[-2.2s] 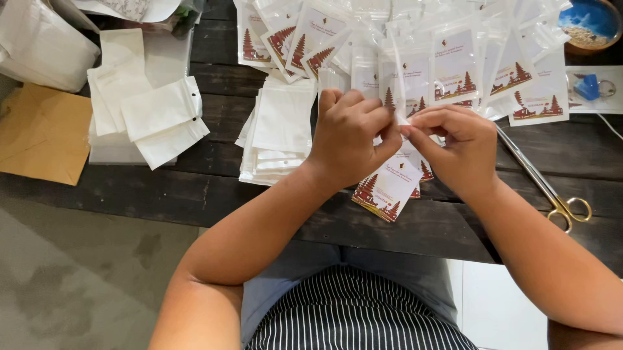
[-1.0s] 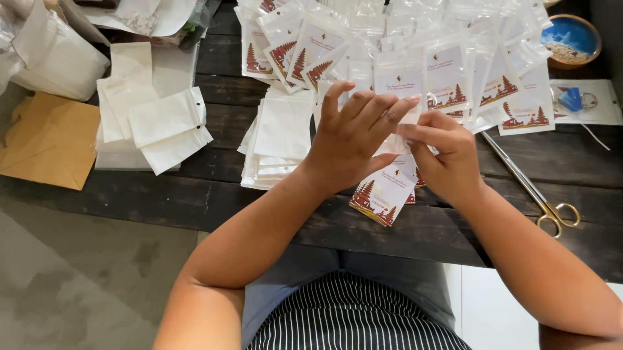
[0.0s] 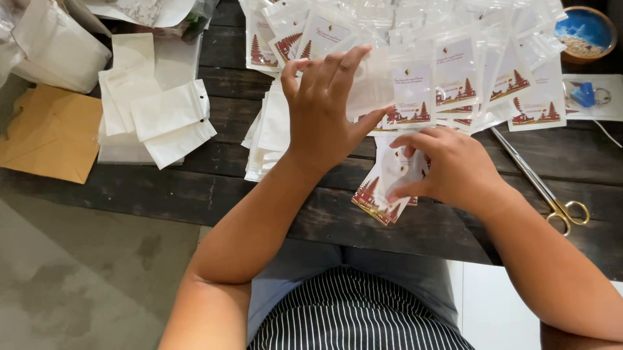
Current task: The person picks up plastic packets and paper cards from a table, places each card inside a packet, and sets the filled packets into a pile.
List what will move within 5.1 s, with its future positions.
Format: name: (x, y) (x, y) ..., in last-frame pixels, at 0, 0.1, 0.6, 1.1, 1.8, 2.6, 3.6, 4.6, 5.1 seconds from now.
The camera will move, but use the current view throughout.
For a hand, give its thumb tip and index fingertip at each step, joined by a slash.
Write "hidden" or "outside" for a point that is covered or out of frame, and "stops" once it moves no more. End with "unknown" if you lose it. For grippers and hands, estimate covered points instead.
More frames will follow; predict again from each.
clear plastic zip packet: (360, 86) (361, 86) (376, 105) (385, 121) (379, 112) (376, 117) (382, 129) (383, 125) (390, 127)
paper card with red temple print: (386, 189) (387, 186) (447, 90) (423, 102) (446, 99) (425, 120) (416, 131) (383, 125) (384, 127)
left hand: (394, 105)/(365, 50) (394, 106)/(368, 50) (413, 142)/(392, 63) (413, 158)/(406, 95) (407, 148)/(397, 80) (402, 150)/(397, 86) (405, 159)/(405, 98) (414, 156)/(408, 91) (424, 162)/(417, 96)
right hand: (391, 201)/(393, 150) (392, 197)/(395, 155) (461, 91)/(465, 96) (424, 129)/(434, 97) (445, 127)/(474, 75) (431, 140)/(435, 108) (424, 153)/(425, 114) (423, 134)/(414, 120) (434, 129)/(402, 125)

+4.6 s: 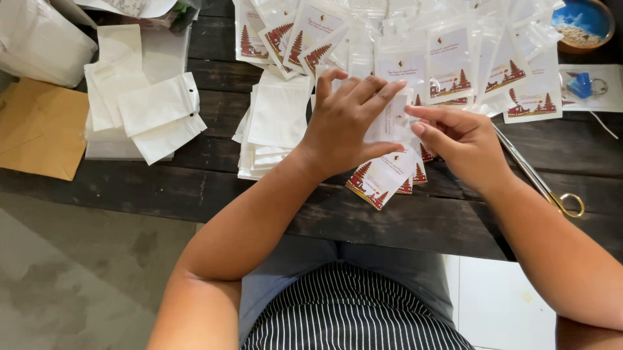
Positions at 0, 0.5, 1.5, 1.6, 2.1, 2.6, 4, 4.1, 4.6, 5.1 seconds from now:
clear plastic zip packet: (375, 119) (382, 120) (430, 40) (428, 39) (428, 38) (432, 43) stops
paper card with red temple print: (375, 119) (375, 120) (426, 47) (424, 46) (426, 45) (429, 50) stops
clear plastic zip packet: (277, 117) (277, 117) (277, 117) (277, 114) (261, 85) (275, 49) (404, 79) (405, 76) (402, 84) (400, 92)
left hand: (407, 150)/(400, 83) (417, 156)/(409, 88) (300, 101)/(249, 81) (292, 109)/(249, 87) (248, 63)/(254, 60) (258, 31)/(268, 31) (398, 126)/(373, 127) (397, 123)/(374, 129) (392, 127)/(378, 134) (384, 127)/(374, 136)
right hand: (416, 127)/(407, 113) (427, 122)/(395, 118) (423, 70)/(435, 52) (424, 71)/(434, 53) (426, 74)/(437, 52) (429, 67)/(436, 53) (395, 119)/(397, 116) (395, 122)/(399, 117) (397, 127)/(403, 119) (396, 121)/(398, 126)

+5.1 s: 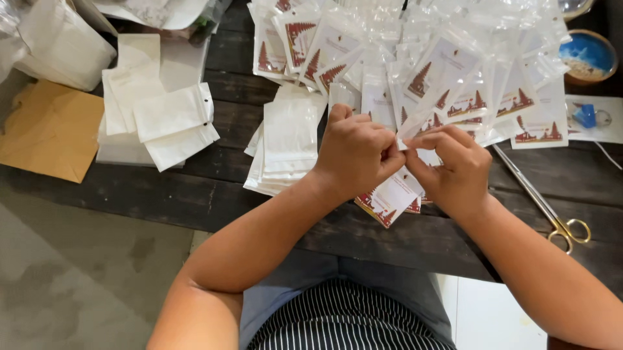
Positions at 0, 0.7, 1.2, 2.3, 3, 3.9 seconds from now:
clear plastic zip packet: (419, 117) (409, 135) (401, 138) (375, 113) (394, 139) (378, 118)
paper card with red temple print: (388, 194) (388, 194) (388, 194) (395, 193) (434, 119) (446, 106)
left hand: (397, 147)/(387, 155) (430, 178)/(428, 110) (413, 164)/(416, 113) (401, 137)/(382, 82) (412, 168)/(408, 120) (402, 145)/(393, 92)
right hand: (410, 142)/(411, 147) (430, 136)/(452, 142) (424, 135)/(439, 148) (407, 192)/(406, 160) (434, 127)/(443, 106) (434, 130)/(470, 84)

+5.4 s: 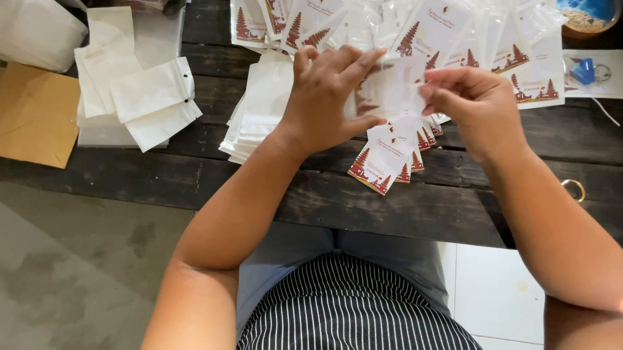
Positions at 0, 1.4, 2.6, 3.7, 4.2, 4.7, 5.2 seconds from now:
clear plastic zip packet: (385, 87) (399, 84) (432, 48) stops
paper card with red temple print: (389, 87) (390, 88) (430, 57) stops
clear plastic zip packet: (267, 99) (267, 99) (260, 80) (415, 50) (390, 63) (375, 74) (393, 101)
left hand: (387, 125)/(381, 52) (381, 93)/(391, 46) (266, 64)/(242, 48) (391, 98)/(364, 105) (397, 112)/(379, 118) (389, 110)/(370, 124) (414, 135)/(402, 66)
right hand: (421, 92)/(421, 83) (434, 72)/(412, 82) (435, 61)/(455, 46) (411, 93)/(420, 94) (396, 113)/(405, 114) (395, 107)/(402, 113) (415, 98)/(435, 97)

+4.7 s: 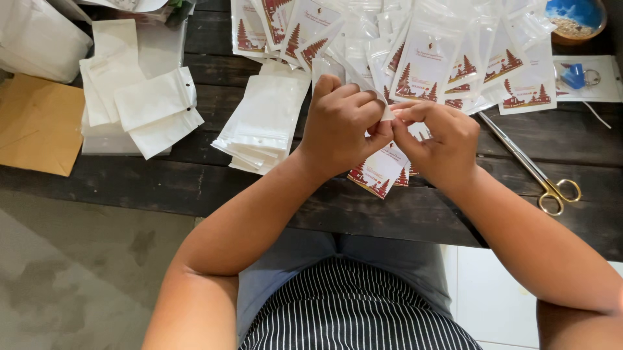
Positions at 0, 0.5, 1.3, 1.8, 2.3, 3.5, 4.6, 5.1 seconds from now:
clear plastic zip packet: (372, 83) (391, 108) (380, 137) (380, 139) (380, 141) (372, 112) (350, 84) (371, 115)
paper card with red temple print: (380, 165) (380, 165) (380, 165) (380, 165) (380, 165) (380, 165) (421, 87) (410, 85)
left hand: (387, 117)/(368, 130) (411, 140)/(398, 75) (402, 168)/(404, 112) (399, 169)/(403, 117) (399, 166)/(404, 119) (393, 136)/(392, 80) (381, 97)/(357, 45) (392, 129)/(389, 92)
right hand: (392, 114)/(399, 119) (411, 105)/(430, 104) (393, 155)/(406, 137) (391, 157)/(401, 149) (388, 156)/(406, 158) (390, 139)/(379, 94) (425, 92)/(420, 85) (398, 121)/(440, 69)

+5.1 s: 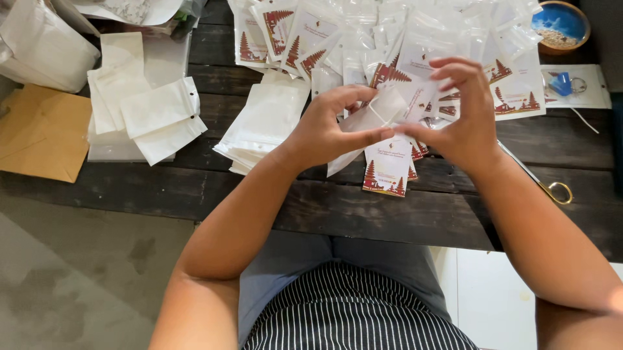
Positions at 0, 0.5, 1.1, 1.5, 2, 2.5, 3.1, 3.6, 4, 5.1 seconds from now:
clear plastic zip packet: (368, 122) (352, 97) (351, 105) (354, 112) (361, 115) (364, 113) (370, 113) (371, 109) (387, 106) (439, 47)
paper card with red temple print: (404, 92) (422, 71) (405, 97) (396, 105) (391, 117) (366, 114) (364, 113) (366, 111) (382, 113) (436, 55)
clear plastic zip packet: (265, 117) (265, 117) (265, 117) (265, 117) (265, 117) (265, 117) (265, 117) (265, 117) (265, 117) (254, 81)
left hand: (388, 134)/(384, 100) (378, 116)/(358, 67) (378, 128)/(368, 73) (373, 133)/(374, 80) (375, 144)/(379, 91) (381, 143)/(382, 81) (386, 142)/(387, 82) (389, 137)/(383, 71) (402, 145)/(378, 63) (268, 78)/(242, 35)
right hand: (393, 127)/(433, 78) (414, 99)/(445, 52) (410, 110)/(412, 86) (400, 116)/(401, 96) (395, 128)/(394, 104) (399, 118)/(401, 101) (405, 115)/(385, 108) (388, 139)/(381, 99) (379, 138)/(379, 136) (444, 74)/(455, 53)

